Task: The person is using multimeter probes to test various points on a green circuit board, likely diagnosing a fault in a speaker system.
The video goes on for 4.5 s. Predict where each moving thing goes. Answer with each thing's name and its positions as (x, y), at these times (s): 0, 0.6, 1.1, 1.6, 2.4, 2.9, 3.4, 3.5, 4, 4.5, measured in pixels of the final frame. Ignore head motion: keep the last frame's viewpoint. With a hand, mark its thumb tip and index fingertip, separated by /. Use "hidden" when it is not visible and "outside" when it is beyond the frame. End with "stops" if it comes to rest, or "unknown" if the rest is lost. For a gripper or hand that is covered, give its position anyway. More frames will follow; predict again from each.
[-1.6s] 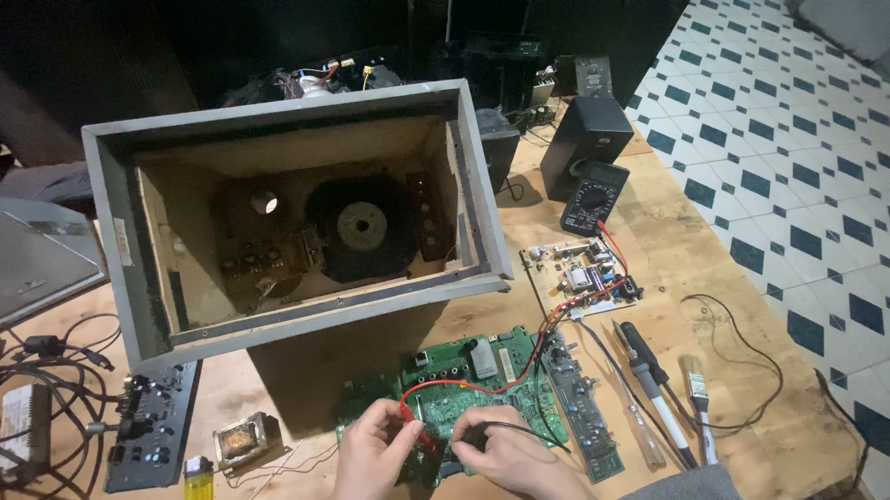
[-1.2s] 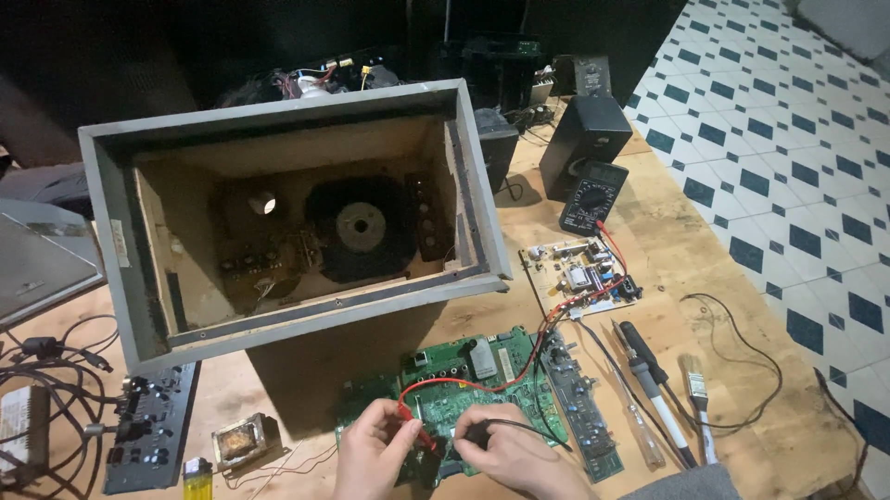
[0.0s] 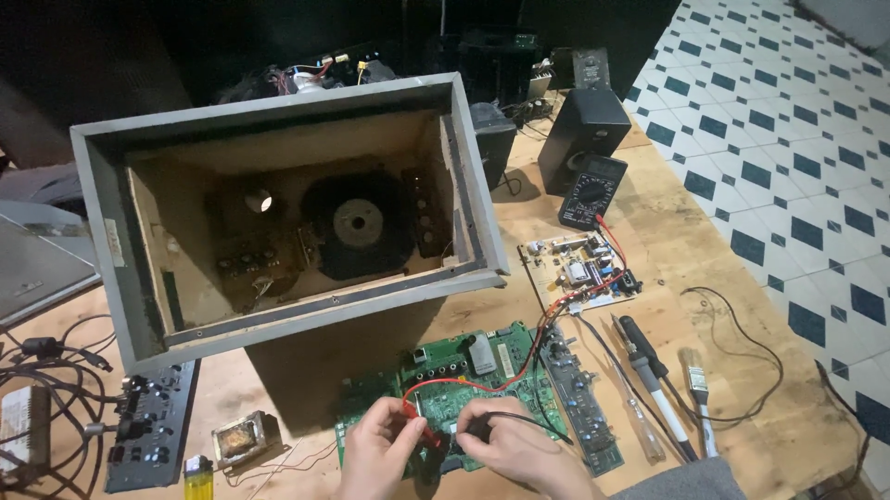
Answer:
red multimeter probe: (420, 422) (420, 422) (424, 423) (426, 423) (432, 425) stops
black multimeter probe: (477, 422) (484, 418) (481, 420) (483, 419) (488, 416) (489, 416) (488, 418) (488, 418) (490, 416) (492, 412)
left hand: (423, 421)/(417, 421) (423, 419)/(418, 421) (424, 421)/(420, 420) (427, 422)/(422, 422) (432, 425)/(427, 424) (435, 427)/(429, 425) (437, 427)/(433, 428) (437, 426)/(433, 427) (440, 429)/(433, 427) (436, 422)/(432, 423)
right hand: (466, 431)/(461, 438) (471, 426)/(467, 435) (469, 430)/(464, 437) (472, 430)/(465, 438) (478, 424)/(472, 434) (479, 427)/(475, 436) (480, 428)/(475, 437) (480, 427)/(477, 437) (485, 428)/(480, 434) (484, 419)/(480, 430)

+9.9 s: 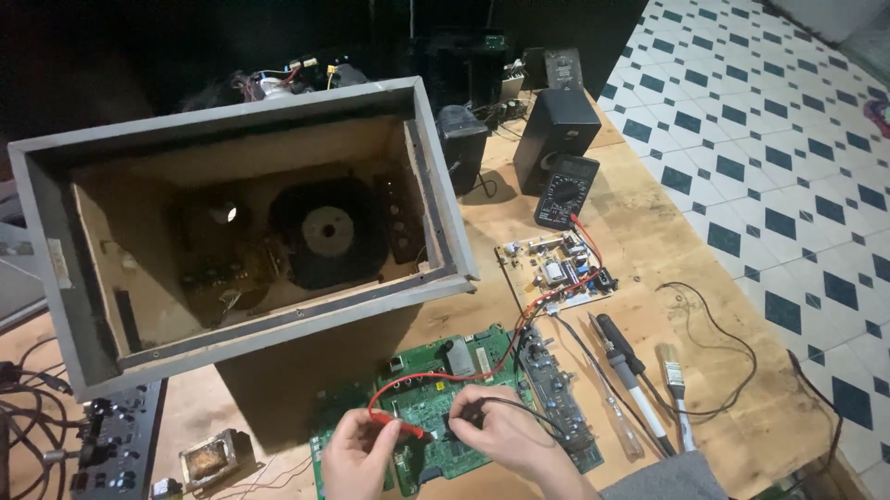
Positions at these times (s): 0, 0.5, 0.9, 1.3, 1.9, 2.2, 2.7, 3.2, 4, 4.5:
red multimeter probe: (396, 425) (402, 427) (405, 426) (407, 427) (406, 427) (407, 428) (419, 438) (425, 443) stops
black multimeter probe: (470, 410) (472, 410) (473, 411) (470, 420) (470, 419) (475, 416) (494, 438) (507, 449) stops
left hand: (396, 421)/(389, 424) (404, 425)/(395, 426) (405, 425)/(398, 426) (408, 427)/(397, 427) (405, 425)/(398, 426) (405, 427)/(400, 429) (421, 437)/(416, 437) (423, 439)/(423, 442) stops
right hand: (456, 419)/(455, 427) (458, 418)/(457, 427) (460, 417)/(456, 423) (457, 426)/(452, 428) (455, 426)/(451, 426) (460, 425)/(456, 431) (478, 443)/(469, 444) (481, 447)/(495, 450) (478, 452)/(491, 456) (482, 454)/(491, 457)

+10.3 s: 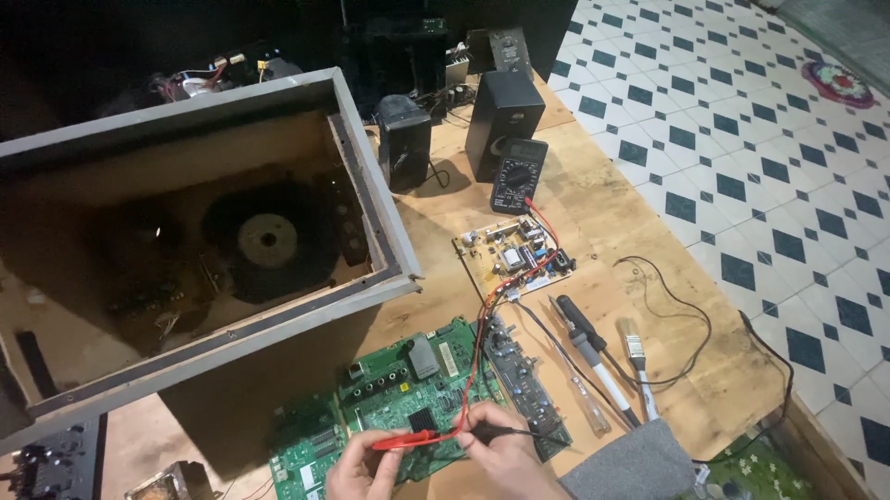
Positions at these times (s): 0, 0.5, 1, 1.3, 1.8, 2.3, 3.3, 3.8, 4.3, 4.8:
red multimeter probe: (402, 442) (406, 442) (410, 440) (411, 439) (410, 445) (417, 448) (415, 447) (419, 448) stops
left hand: (402, 446)/(399, 437) (402, 446)/(403, 438) (410, 444)/(409, 438) (410, 442)/(409, 437) (409, 450)/(407, 441) (416, 453)/(412, 446) (415, 452)/(412, 446) (421, 451)/(419, 447) stops

